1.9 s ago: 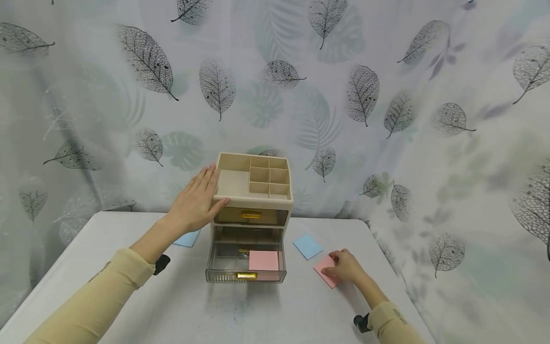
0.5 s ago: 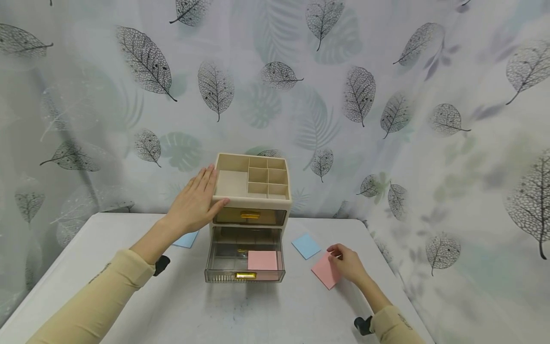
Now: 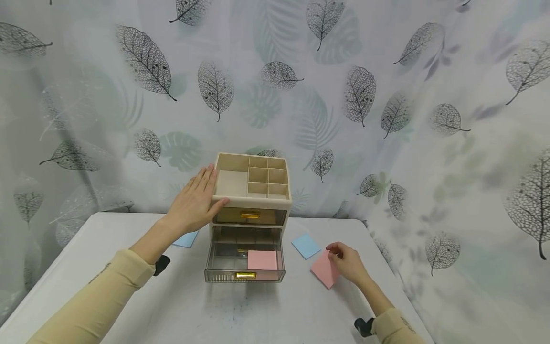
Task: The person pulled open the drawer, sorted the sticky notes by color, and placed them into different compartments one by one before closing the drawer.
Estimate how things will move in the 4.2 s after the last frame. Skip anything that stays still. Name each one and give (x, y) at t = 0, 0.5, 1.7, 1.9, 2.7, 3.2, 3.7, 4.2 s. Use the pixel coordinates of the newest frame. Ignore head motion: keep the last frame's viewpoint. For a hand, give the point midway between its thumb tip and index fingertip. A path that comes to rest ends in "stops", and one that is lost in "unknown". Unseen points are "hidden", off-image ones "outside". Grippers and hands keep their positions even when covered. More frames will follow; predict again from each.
pink sticky note pad: (325, 269) (323, 257) (301, 233) (293, 233) (270, 238) (256, 244) (243, 249) (234, 253)
right hand: (331, 252) (328, 240) (307, 215) (299, 216) (274, 221) (259, 226) (244, 232) (233, 237)

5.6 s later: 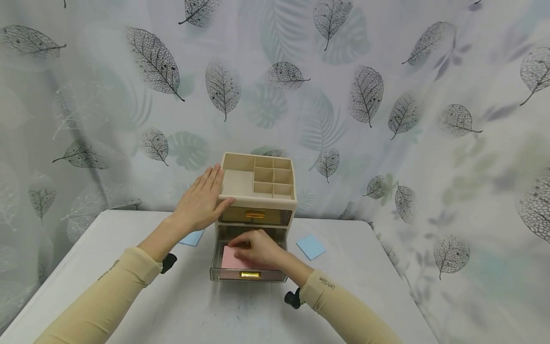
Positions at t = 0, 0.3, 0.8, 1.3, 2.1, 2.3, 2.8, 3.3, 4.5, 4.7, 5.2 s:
clear drawer with gold handle: (249, 270) (249, 270) (249, 270) (249, 270) (249, 270) (250, 265) (251, 265) (250, 265) (252, 262) (252, 259) (252, 255)
right hand: (233, 250) (233, 251) (235, 250) (243, 247) (252, 275) (251, 279) (249, 284) (248, 280) (249, 274) (248, 272) (249, 265)

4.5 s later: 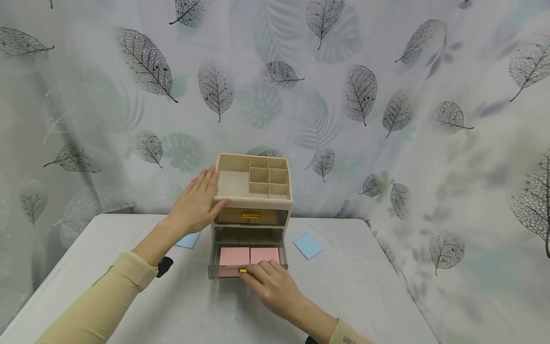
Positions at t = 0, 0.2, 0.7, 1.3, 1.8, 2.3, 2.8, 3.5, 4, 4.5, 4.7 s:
clear drawer with gold handle: (247, 263) (247, 260) (248, 256) (247, 245) (246, 238) (245, 235) stops
right hand: (245, 275) (245, 273) (245, 266) (245, 254) (245, 244) (246, 238) (248, 236) (249, 250) (244, 254) stops

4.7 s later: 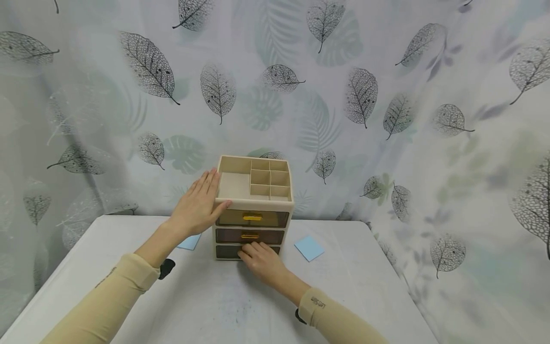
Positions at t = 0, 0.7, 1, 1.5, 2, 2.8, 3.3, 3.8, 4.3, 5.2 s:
clear drawer with gold handle: (240, 252) (240, 252) (241, 253) (241, 257) (241, 262) (246, 273) stops
right hand: (245, 255) (245, 254) (246, 256) (246, 262) (244, 269) (243, 288) (243, 294) (241, 296) (258, 273) (302, 242)

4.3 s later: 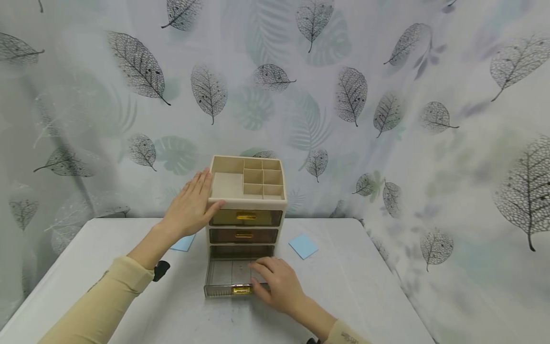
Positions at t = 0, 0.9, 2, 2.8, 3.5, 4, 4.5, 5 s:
right hand: (252, 272) (295, 240) (306, 234) (305, 239) (305, 240) (308, 238) (311, 234) (312, 234)

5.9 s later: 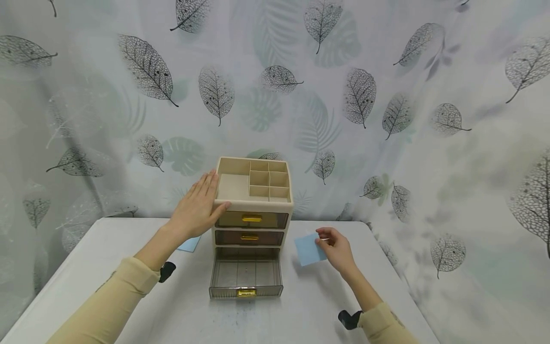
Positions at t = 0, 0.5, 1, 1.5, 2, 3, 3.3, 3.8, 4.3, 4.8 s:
blue sticky note pad: (309, 249) (304, 250) (294, 255) (284, 258) (274, 260) (254, 262) (247, 264) (237, 269) (233, 272) (229, 274)
right hand: (319, 236) (315, 237) (305, 240) (295, 244) (285, 246) (266, 248) (259, 251) (249, 255) (243, 260) (239, 265)

